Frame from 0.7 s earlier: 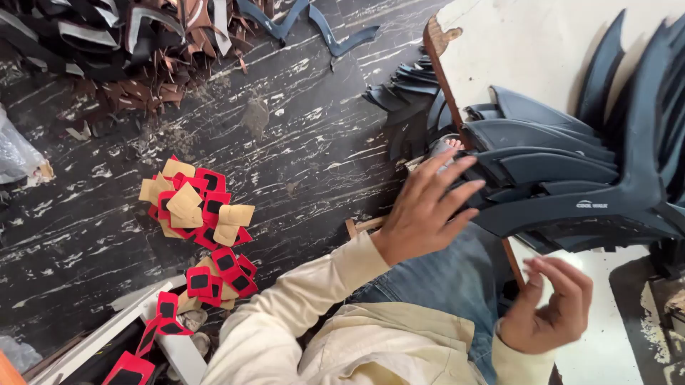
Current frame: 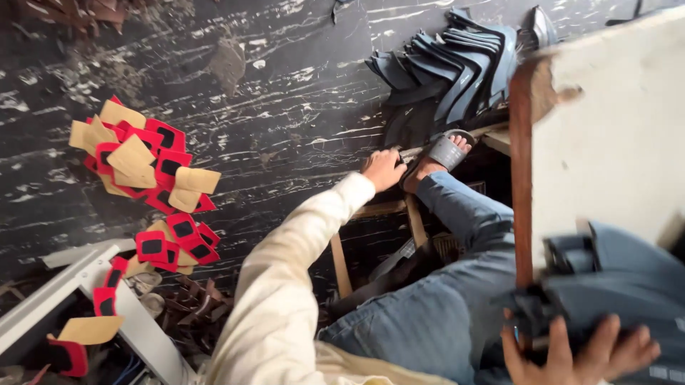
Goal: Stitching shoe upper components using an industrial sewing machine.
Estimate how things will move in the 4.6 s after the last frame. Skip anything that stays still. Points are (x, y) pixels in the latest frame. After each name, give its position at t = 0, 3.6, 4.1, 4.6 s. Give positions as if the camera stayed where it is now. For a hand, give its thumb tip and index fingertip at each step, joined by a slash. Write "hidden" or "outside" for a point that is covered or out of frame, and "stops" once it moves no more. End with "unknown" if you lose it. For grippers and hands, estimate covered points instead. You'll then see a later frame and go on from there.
stack of blue shoe uppers: (444, 77) (343, 256) outside outside
left hand: (405, 167)/(399, 159) (344, 249)/(347, 237) (298, 384)/(316, 327) outside

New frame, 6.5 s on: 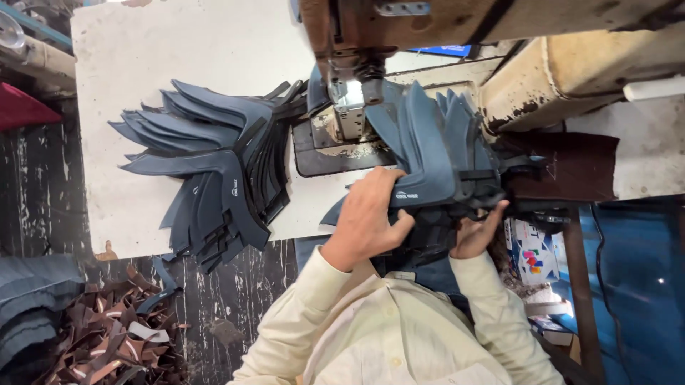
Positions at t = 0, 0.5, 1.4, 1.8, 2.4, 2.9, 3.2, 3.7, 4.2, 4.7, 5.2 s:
stack of blue shoe uppers: (437, 166) (447, 172) (476, 115) (453, 107) (417, 135) (418, 125) (423, 149) (419, 153) (404, 100) stops
curved blue shoe upper piece: hidden hidden hidden hidden hidden hidden hidden hidden hidden (427, 104) (341, 154)
left hand: (405, 213)/(401, 173) (425, 230)/(429, 181) (453, 200)/(429, 126) (432, 185)/(392, 140) (410, 184)/(390, 138) (408, 178)/(386, 137) (394, 151)/(398, 145) (427, 191)/(395, 140) (283, 181)/(278, 153) (407, 211)/(377, 158) (331, 138)/(315, 102)
right hand: (503, 203)/(478, 182) (498, 200)/(464, 182) (470, 177)/(449, 165) (481, 156)/(486, 147) (446, 109)/(460, 88) (556, 138)/(593, 82) (418, 126)/(445, 60) (402, 112)/(420, 79) (431, 110)/(444, 96) (417, 125)/(425, 86) (361, 145)/(359, 117)

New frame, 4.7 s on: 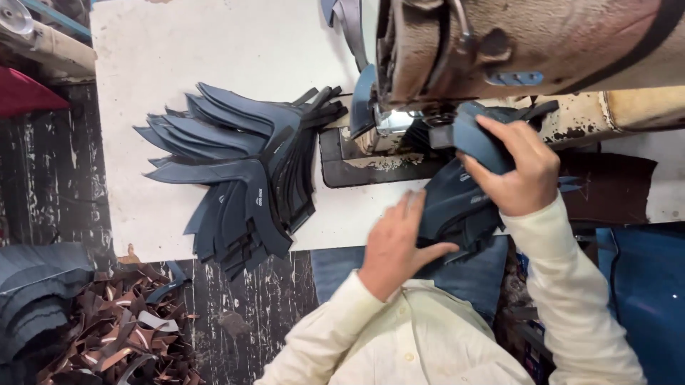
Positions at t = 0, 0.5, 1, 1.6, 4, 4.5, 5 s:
curved blue shoe upper piece: (479, 141) (391, 190) (381, 166) (374, 135) (356, 81) (352, 108) (367, 108)
left hand: (453, 246)/(420, 190) (380, 178)/(362, 141) (369, 148)/(361, 118) (376, 185)/(357, 146) (373, 124)/(379, 96) (370, 123)/(366, 117) (378, 145)/(370, 119)
right hand: (466, 160)/(480, 124) (409, 183)/(406, 152) (392, 144)/(392, 142) (394, 142)/(397, 140) unknown

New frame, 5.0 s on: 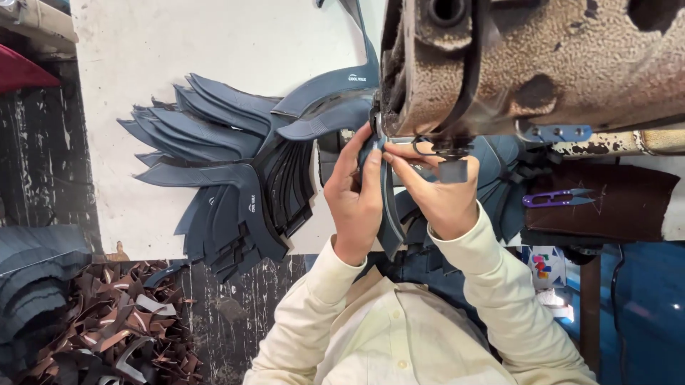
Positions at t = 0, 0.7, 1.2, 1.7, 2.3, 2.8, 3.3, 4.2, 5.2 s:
curved blue shoe upper piece: (364, 120) (373, 109) (356, 93) (348, 57) (348, 57) (348, 57) hidden hidden hidden
curved blue shoe upper piece: hidden hidden hidden (419, 198) (379, 192) (372, 151) (374, 137) (361, 99) (370, 101)
left hand: (376, 156)/(368, 126) (387, 201)/(357, 160) (366, 143)/(358, 101) (394, 202)/(384, 171) (372, 169)/(359, 133) (371, 191)/(348, 141) (361, 142)/(350, 96) (371, 131)/(374, 111) (369, 127)/(379, 100)
right hand: (394, 159)/(393, 144) (397, 158)/(400, 149) (440, 149)/(446, 135) (410, 233)/(432, 201) (393, 161)/(389, 145) (393, 156)/(390, 143) (387, 155)/(388, 140) (486, 141)/(481, 137) unknown

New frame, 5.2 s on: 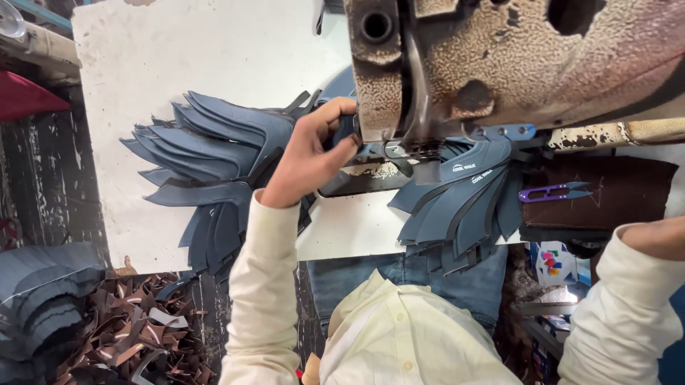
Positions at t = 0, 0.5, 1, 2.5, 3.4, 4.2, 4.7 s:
curved blue shoe upper piece: (345, 118) (342, 146) (342, 141) (314, 57) stops
curved blue shoe upper piece: hidden hidden hidden (388, 211) (374, 191) (355, 142) (346, 110)
left hand: (357, 139)/(365, 113) (366, 156)/(362, 142) (374, 185)/(352, 149) (377, 206)/(356, 167) (370, 191)/(345, 152) (352, 154)/(341, 107) (354, 136)/(354, 112)

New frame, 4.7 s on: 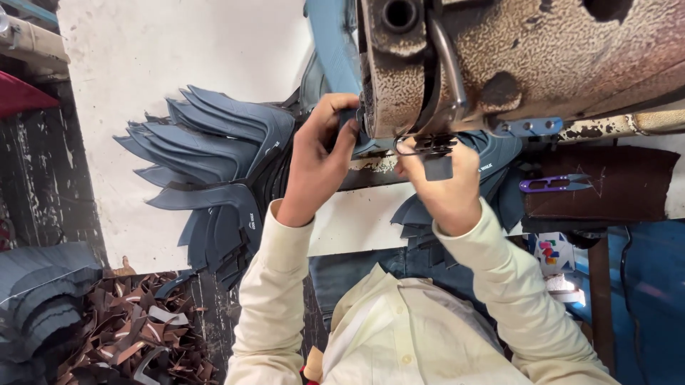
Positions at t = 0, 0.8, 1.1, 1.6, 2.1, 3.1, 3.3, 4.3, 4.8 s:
curved blue shoe upper piece: (345, 96) (331, 90) (336, 99) (343, 107) (345, 119) (351, 110) (339, 88) (279, 56) (279, 56)
curved blue shoe upper piece: hidden hidden hidden hidden hidden (487, 156) (485, 158) (369, 179) (358, 145)
left hand: (354, 123)/(354, 97) (352, 118)/(356, 96) (358, 136)/(357, 105) (363, 130)/(360, 122) (362, 153)/(354, 129) (351, 156)/(333, 106) (347, 139)/(335, 91) (364, 174)/(340, 131) (353, 169)/(337, 123)
right hand: (403, 151)/(406, 146) outside/(662, 199) outside/(669, 209) (492, 183)/(498, 163) (382, 159)/(380, 142) (479, 122)/(493, 112) (463, 166)/(492, 133) (383, 157)/(381, 143) (380, 158)/(382, 145)

